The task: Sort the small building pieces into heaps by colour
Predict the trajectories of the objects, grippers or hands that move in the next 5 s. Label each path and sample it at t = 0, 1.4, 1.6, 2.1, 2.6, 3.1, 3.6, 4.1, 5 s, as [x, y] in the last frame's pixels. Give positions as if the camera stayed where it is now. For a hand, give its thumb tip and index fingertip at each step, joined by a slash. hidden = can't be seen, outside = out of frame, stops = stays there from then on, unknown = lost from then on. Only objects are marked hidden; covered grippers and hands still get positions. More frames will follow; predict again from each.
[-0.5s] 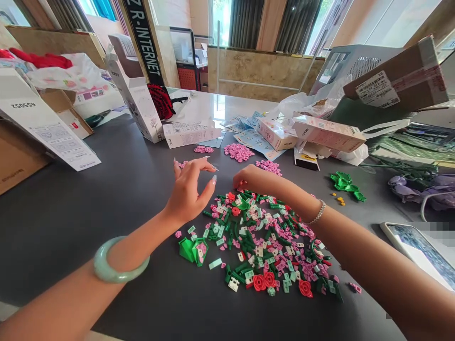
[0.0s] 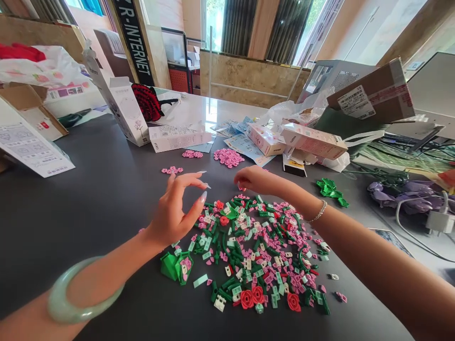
left hand: [201, 197]/[204, 188] [198, 192]/[198, 178] [203, 193]/[203, 179] [222, 232]/[229, 196] [199, 216]/[210, 182] [200, 235]/[212, 185] [169, 217]/[187, 184] [199, 258]/[216, 203] [214, 216]/[224, 190]
right hand: [243, 183]/[235, 189] [261, 171]/[261, 172] [262, 169]/[261, 170] [296, 197]/[291, 186] [333, 239]/[338, 203] [295, 236]/[298, 194] [284, 235]/[278, 193] [264, 255]/[252, 199] [242, 245]/[223, 199]

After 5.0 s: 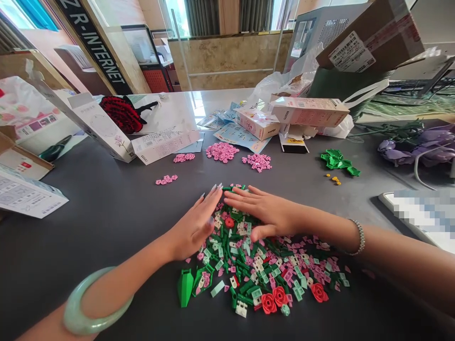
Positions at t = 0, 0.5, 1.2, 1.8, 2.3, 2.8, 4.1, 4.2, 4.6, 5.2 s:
left hand: [215, 223]/[222, 190] [227, 237]/[245, 201] [226, 262]/[247, 215] [224, 245]/[241, 201] [223, 243]/[239, 204] [223, 230]/[235, 197] [190, 177]/[217, 182] [189, 178]/[214, 180] stops
right hand: [251, 247]/[223, 200] [279, 244]/[249, 198] [318, 284]/[279, 216] [263, 192]/[259, 196] [265, 191]/[259, 195] [265, 192]/[256, 192] [234, 178]/[233, 185] [238, 182]/[235, 190] [240, 185]/[238, 192] [245, 179]/[241, 186]

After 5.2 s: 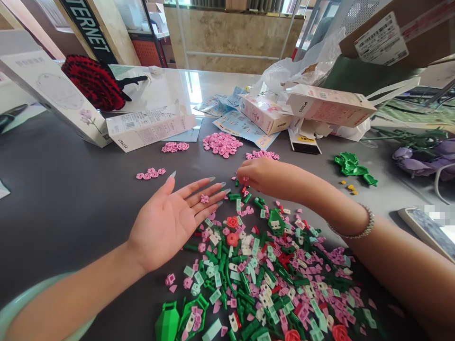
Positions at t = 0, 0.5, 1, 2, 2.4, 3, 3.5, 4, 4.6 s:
handful of small pink building pieces: [204, 198] [205, 199] [205, 199] [213, 205] [209, 203] [209, 205] [209, 207] [210, 207] [226, 233]
left hand: [178, 176]/[209, 178] [177, 176]/[209, 178] [177, 177]/[209, 179] [187, 181]/[220, 190] [184, 181]/[216, 186] [188, 183]/[218, 191] [188, 183]/[218, 191] [188, 185]/[220, 191] [206, 193]/[245, 222]
right hand: [249, 181]/[244, 188] [250, 191]/[248, 200] [247, 193]/[249, 200] [238, 172]/[230, 176] [253, 175]/[241, 179] [255, 196]/[239, 207] [274, 210]/[268, 221] [283, 209]/[275, 212] [273, 215]/[272, 223]

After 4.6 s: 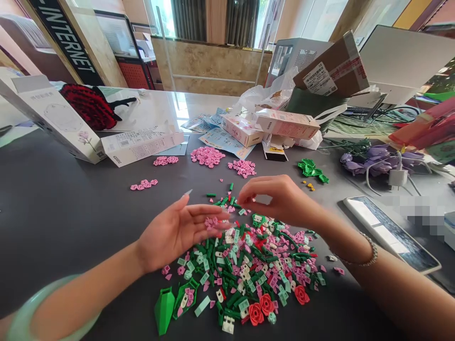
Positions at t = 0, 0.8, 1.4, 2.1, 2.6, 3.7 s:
handful of small pink building pieces: [211, 223] [218, 243] [216, 238] [209, 239] [207, 240] [221, 272]
left hand: [195, 195]/[224, 212] [207, 211]/[235, 231] [207, 213]/[228, 224] [212, 225]/[220, 231] [210, 224]/[219, 233] [218, 233]/[246, 265]
right hand: [242, 204]/[242, 210] [265, 222]/[258, 227] [260, 231]/[260, 236] [258, 223]/[260, 229] [256, 231]/[258, 235] [231, 264]/[228, 265]

